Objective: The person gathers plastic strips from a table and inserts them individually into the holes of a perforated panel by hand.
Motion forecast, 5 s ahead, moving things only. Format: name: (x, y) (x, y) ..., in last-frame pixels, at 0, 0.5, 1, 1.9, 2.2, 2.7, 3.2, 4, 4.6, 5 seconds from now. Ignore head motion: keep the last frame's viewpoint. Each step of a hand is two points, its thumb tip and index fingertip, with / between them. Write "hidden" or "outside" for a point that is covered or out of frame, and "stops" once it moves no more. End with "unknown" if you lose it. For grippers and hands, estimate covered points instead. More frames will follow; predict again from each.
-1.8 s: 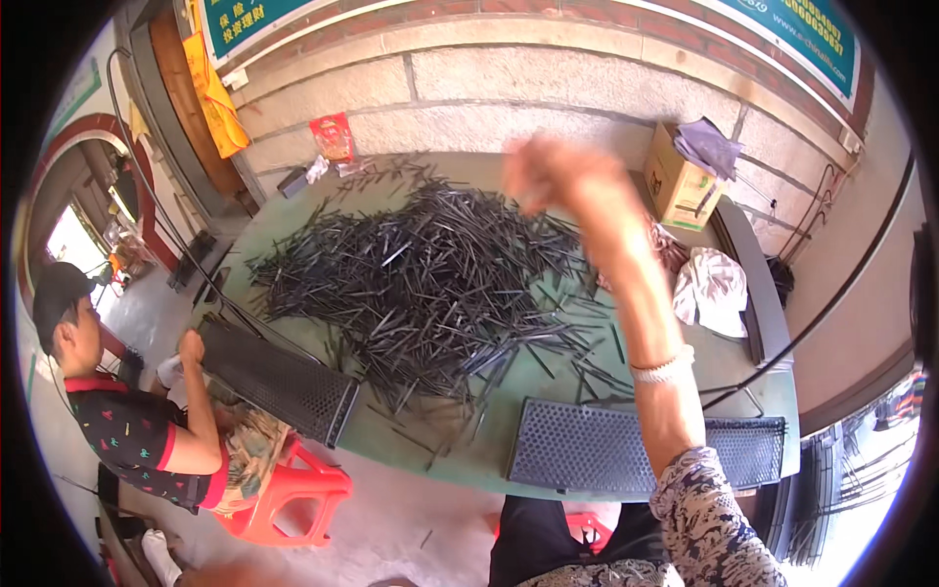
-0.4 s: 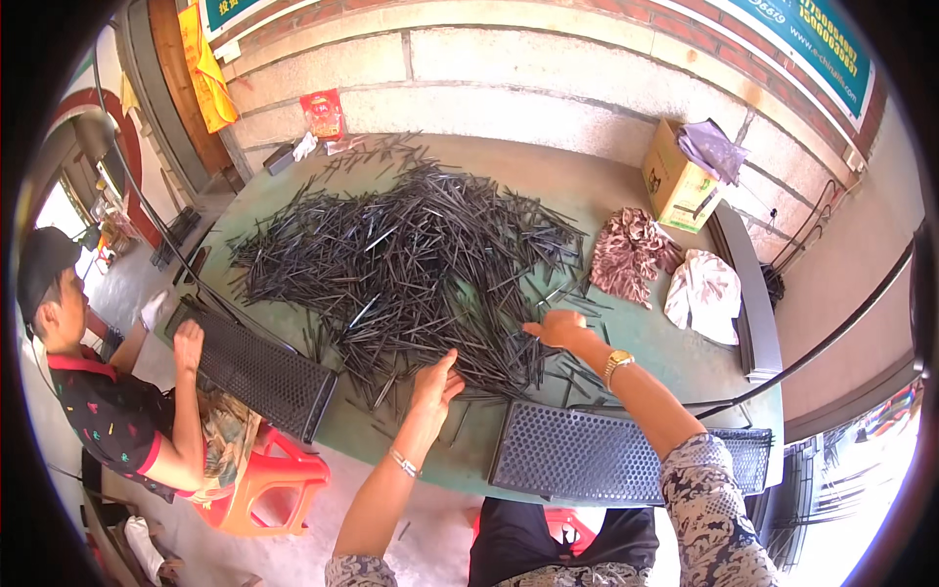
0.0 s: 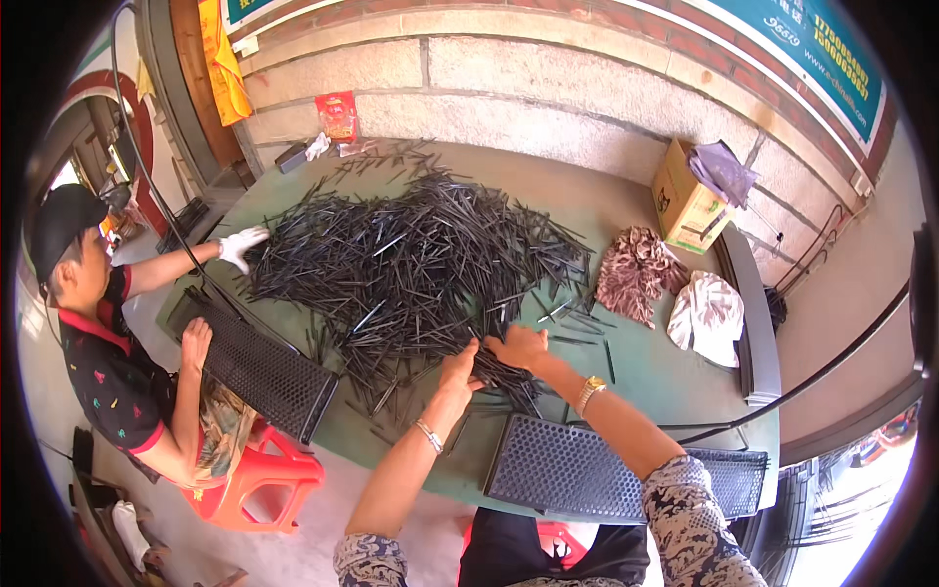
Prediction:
bundle of black plastic strips: (496, 373) (511, 352) (509, 344) (459, 322) (469, 323) (477, 360) (477, 372) (462, 349) (457, 371) (459, 376)
left hand: (475, 335)/(478, 351) (498, 322)/(514, 333) (493, 302)/(499, 308) (466, 307)/(466, 308) (489, 347)/(468, 330) (498, 362)/(466, 337) (499, 369)/(479, 354) (492, 346)/(484, 333) (482, 370)/(461, 356) (483, 374)/(463, 358)
right hand: (483, 336)/(510, 335) (507, 328)/(520, 328) (514, 344)/(512, 315) (533, 342)/(555, 308) (456, 349)/(471, 311) (460, 333)/(465, 328) (475, 336)/(470, 344) (470, 306)/(468, 319) (462, 334)/(451, 337) (466, 347)/(460, 338)

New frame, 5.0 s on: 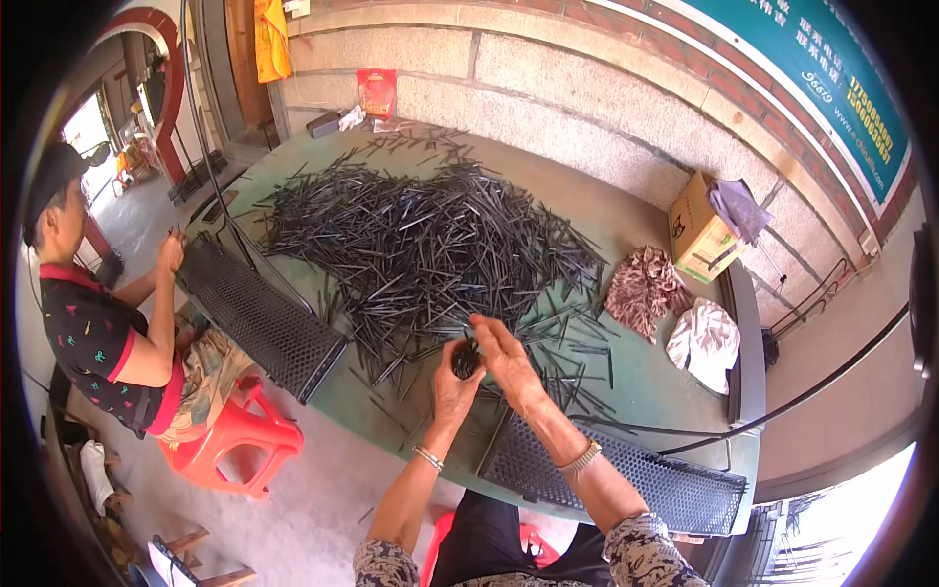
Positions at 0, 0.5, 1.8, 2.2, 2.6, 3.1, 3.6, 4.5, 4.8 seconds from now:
bundle of black plastic strips: (465, 360) (458, 354) (663, 535) (673, 534) (671, 538) (665, 542) stops
left hand: (487, 363)/(469, 345) (452, 327)/(455, 327) (676, 541)/(675, 535) (684, 539)/(683, 537) (682, 545)/(681, 542) (675, 551)/(675, 544) stops
right hand: (478, 332)/(471, 324) (531, 330)/(510, 326) (699, 525)/(690, 531) (708, 526)/(702, 523) (707, 534)/(701, 535) (698, 538)/(695, 537) (697, 534)/(692, 534) (705, 530)/(700, 531) (707, 530)/(700, 529)

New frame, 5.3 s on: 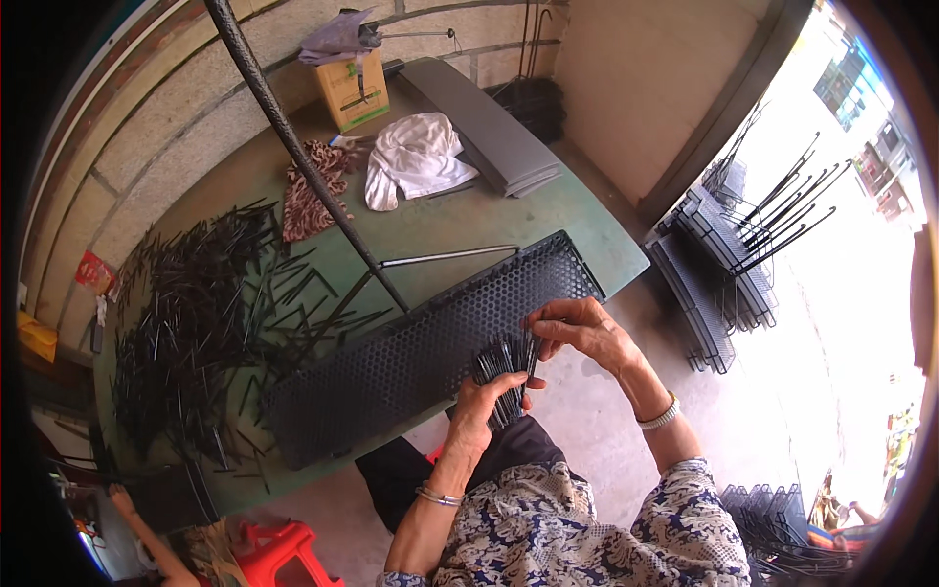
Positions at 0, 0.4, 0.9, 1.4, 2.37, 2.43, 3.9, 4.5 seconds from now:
bundle of black plastic strips: (503, 377) (505, 385) (505, 386) (516, 391) stops
thin black plastic strip: (533, 352) (535, 356) (586, 265) (583, 242) (580, 243) (581, 243) (580, 246) hidden
left hand: (522, 374)/(526, 367) (521, 381)/(526, 378) (516, 376)/(521, 378) (530, 381)/(532, 375) (533, 382)/(536, 387) stops
right hand: (538, 324)/(531, 327) (537, 324)/(532, 330) (610, 247)/(604, 249) (598, 231)/(598, 228) (591, 238)/(592, 235) (592, 238)/(593, 235) (594, 242)/(595, 238) (577, 236)/(580, 237)

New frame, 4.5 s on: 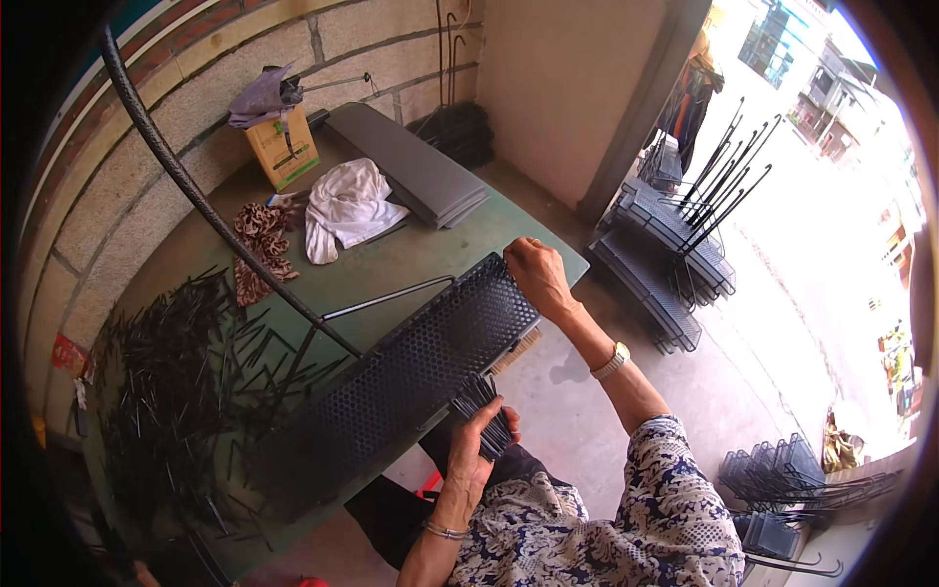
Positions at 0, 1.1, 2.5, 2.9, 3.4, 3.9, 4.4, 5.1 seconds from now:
bundle of black plastic strips: (483, 414) (482, 413) (479, 397) (483, 394) (482, 397) (483, 400) (484, 402) (495, 403)
thin black plastic strip: hidden hidden hidden hidden hidden (499, 374) (509, 284) (507, 268)
left hand: (496, 400)/(498, 405) (491, 396)/(496, 401) (492, 378)/(496, 373) (498, 380)/(500, 375) (496, 383)/(498, 378) (500, 387)/(503, 385) (494, 381)/(502, 378) (507, 388)/(511, 385)
right hand: (510, 254)/(513, 254) (511, 262)/(509, 255) (498, 349)/(495, 352) (497, 350)/(492, 351) (496, 353)/(493, 354) (501, 353)/(495, 353) (524, 270)/(525, 269) (518, 257)/(520, 256)

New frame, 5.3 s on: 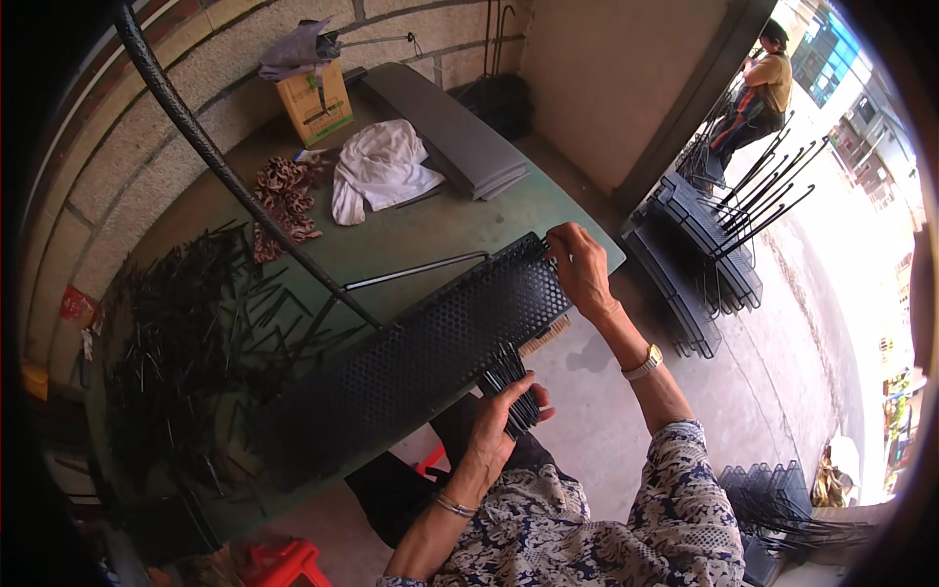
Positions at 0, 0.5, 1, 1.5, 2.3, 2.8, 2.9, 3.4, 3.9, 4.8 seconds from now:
bundle of black plastic strips: (509, 387) (509, 385) (504, 381) (500, 376) (503, 378) (502, 382) (502, 383) (500, 382) (515, 364) (511, 371)
left hand: (527, 379)/(530, 376) (527, 375)/(528, 376) (519, 368)/(524, 372) (517, 365)/(520, 362) (521, 367)/(520, 362) (522, 369)/(522, 362) (523, 372)/(524, 364) (523, 374)/(522, 369) (526, 356)/(533, 351) (524, 364)/(534, 367)
right hand: (554, 240)/(555, 238) (547, 241)/(546, 238) (535, 251)/(532, 242) (515, 349)/(512, 343) (524, 349)/(522, 354) (530, 348)/(520, 346) (531, 349)/(518, 344) (530, 342)/(524, 343) (547, 330)/(546, 333) (578, 291)/(574, 294)

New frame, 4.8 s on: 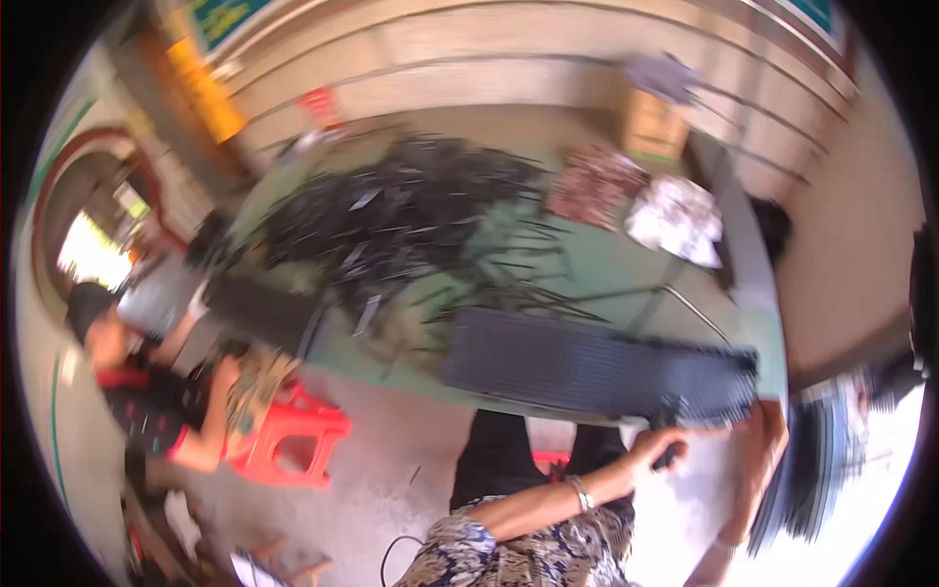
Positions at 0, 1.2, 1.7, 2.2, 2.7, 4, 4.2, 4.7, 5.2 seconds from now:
thin black plastic strip: hidden hidden hidden hidden (689, 423) (745, 359) stops
right hand: (757, 406)/(754, 406) (768, 378)/(766, 377) (756, 364)/(756, 362) (734, 384)/(743, 369) (702, 415)/(699, 417) (757, 355)/(758, 352) stops

